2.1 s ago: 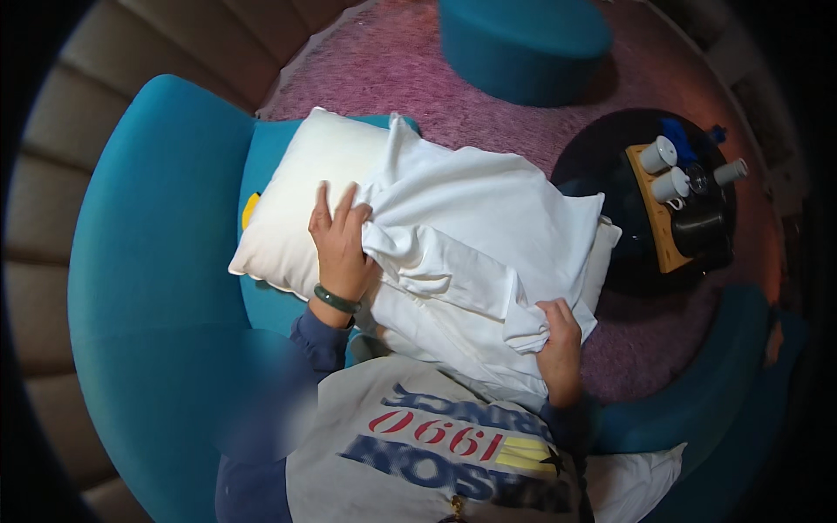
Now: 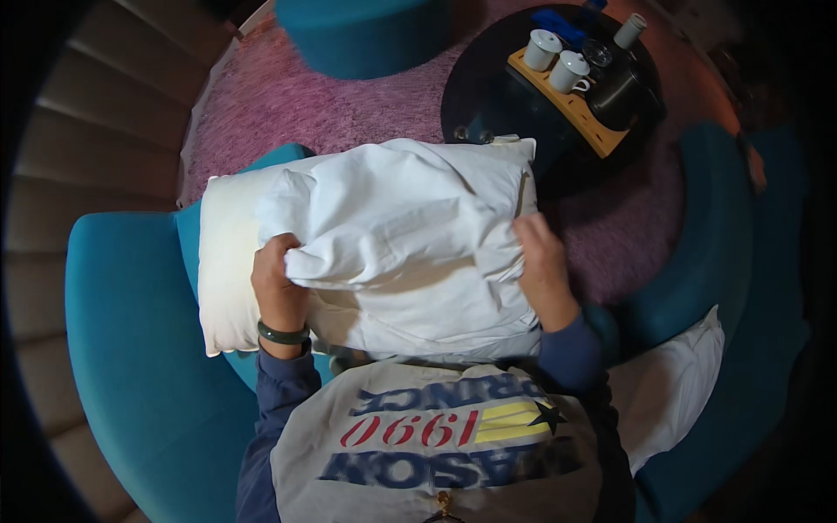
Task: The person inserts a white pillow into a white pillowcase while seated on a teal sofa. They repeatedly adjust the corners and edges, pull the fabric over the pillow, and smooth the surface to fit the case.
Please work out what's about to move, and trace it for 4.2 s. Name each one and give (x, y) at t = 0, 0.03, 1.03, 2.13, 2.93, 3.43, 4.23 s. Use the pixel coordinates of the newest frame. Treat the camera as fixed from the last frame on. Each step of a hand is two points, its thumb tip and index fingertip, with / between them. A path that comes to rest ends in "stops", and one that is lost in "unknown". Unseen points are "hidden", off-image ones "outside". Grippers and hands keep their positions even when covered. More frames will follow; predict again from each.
white pillowcase: (408, 243) (407, 241) (392, 252) (418, 250) (416, 257) (415, 250) (390, 250)
left hand: (301, 255)/(296, 245) (304, 256)/(300, 246) (301, 241)/(291, 236) (316, 251)/(308, 256) (307, 258)/(297, 262) (323, 252)/(316, 239) (299, 235)/(287, 229)
right hand: (522, 244)/(511, 225) (522, 238)/(516, 219) (507, 268)/(516, 231) (516, 236)/(534, 219) (517, 247)/(526, 228) (527, 224)/(545, 213) (517, 245)/(533, 231)

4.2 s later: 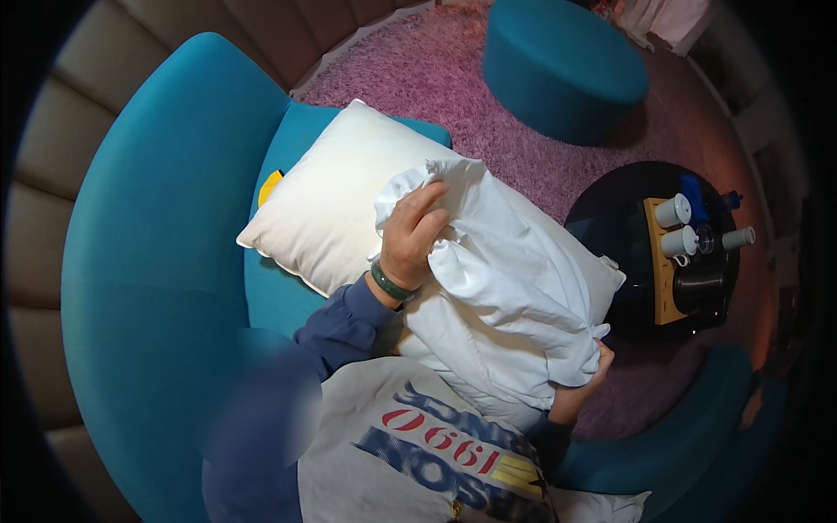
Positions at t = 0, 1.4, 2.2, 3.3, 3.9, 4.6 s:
white pillowcase: (497, 288) (523, 311) (518, 300) (506, 304) (509, 307) (503, 296)
left hand: (445, 223)/(443, 212) (531, 327)/(558, 316) (543, 333)/(572, 327) (429, 236)/(420, 232) (451, 227)/(448, 222) (431, 211)/(427, 193)

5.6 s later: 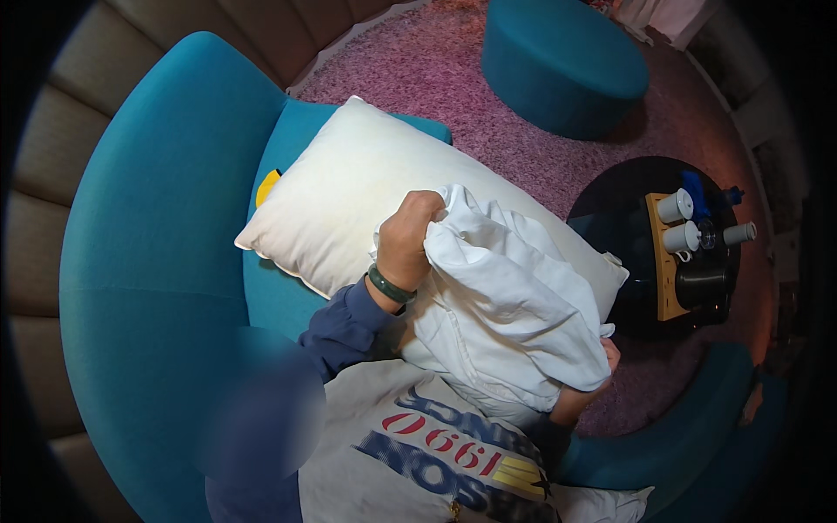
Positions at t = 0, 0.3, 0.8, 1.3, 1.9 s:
white pillowcase: (504, 301) (501, 299) (496, 295) (511, 316) (509, 309)
left hand: (445, 219)/(442, 207) (435, 218)/(427, 213) (421, 220)/(420, 210) (430, 246)/(409, 248) (432, 228)/(429, 222)
right hand: (585, 346)/(596, 348) (584, 345)/(594, 348) (584, 346)/(594, 347) (606, 375)/(619, 374) (596, 359)/(610, 364)

